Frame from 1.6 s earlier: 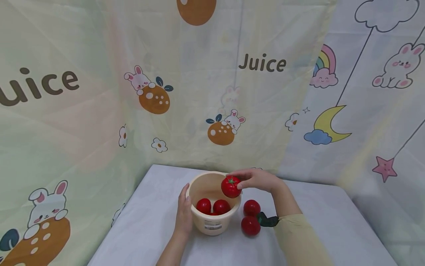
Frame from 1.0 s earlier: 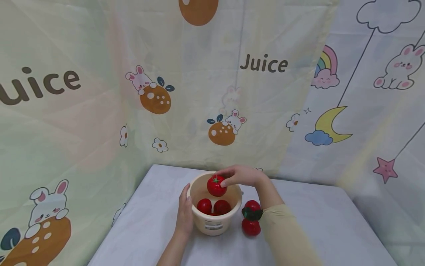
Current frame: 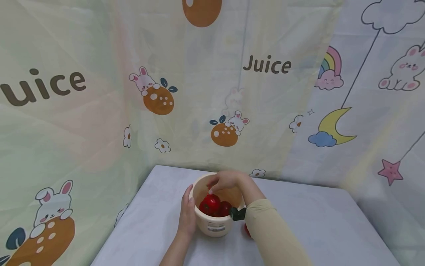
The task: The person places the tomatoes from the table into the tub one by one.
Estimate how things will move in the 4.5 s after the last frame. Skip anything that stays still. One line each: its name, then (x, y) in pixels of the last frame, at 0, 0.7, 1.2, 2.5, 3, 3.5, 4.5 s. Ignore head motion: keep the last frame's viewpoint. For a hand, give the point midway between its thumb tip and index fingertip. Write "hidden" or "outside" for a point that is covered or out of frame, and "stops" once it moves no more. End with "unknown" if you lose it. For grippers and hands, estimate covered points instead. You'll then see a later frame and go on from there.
red tomato: (255, 210) (255, 210) (255, 210) (255, 210) (255, 210) (255, 210) (257, 198)
right hand: (209, 192) (220, 184) (241, 185) (258, 204) (258, 208) (258, 210) (260, 196)

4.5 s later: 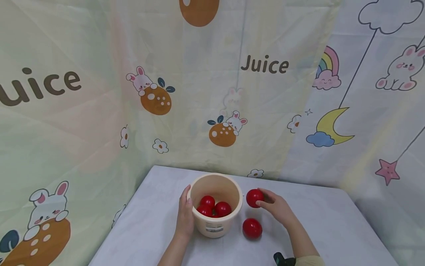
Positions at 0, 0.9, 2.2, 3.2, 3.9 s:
red tomato: (255, 198) (255, 179) (236, 185) (214, 192) (218, 202)
right hand: (258, 196) (259, 178) (238, 183) (214, 191) (211, 193)

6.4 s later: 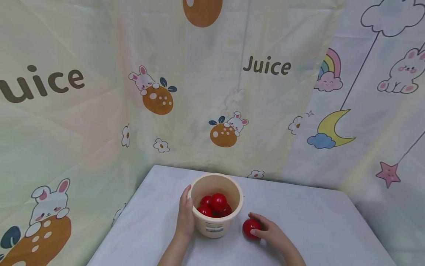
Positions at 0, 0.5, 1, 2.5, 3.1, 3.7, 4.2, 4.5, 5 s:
red tomato: (252, 229) (252, 229) (252, 227) (258, 189) (251, 183) (238, 185) (229, 189) (224, 191) (219, 202)
right hand: (250, 224) (251, 226) (251, 223) (258, 186) (250, 181) (237, 182) (227, 186) (221, 189) (214, 194)

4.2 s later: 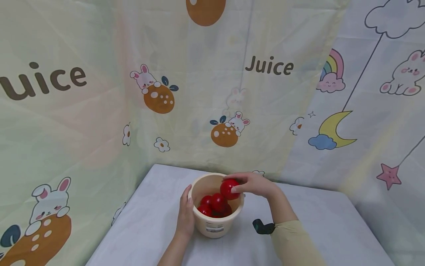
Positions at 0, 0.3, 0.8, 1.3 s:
red tomato: (230, 189) (225, 191) (220, 202) (224, 211)
right hand: (229, 186) (222, 189) (215, 194) (224, 190)

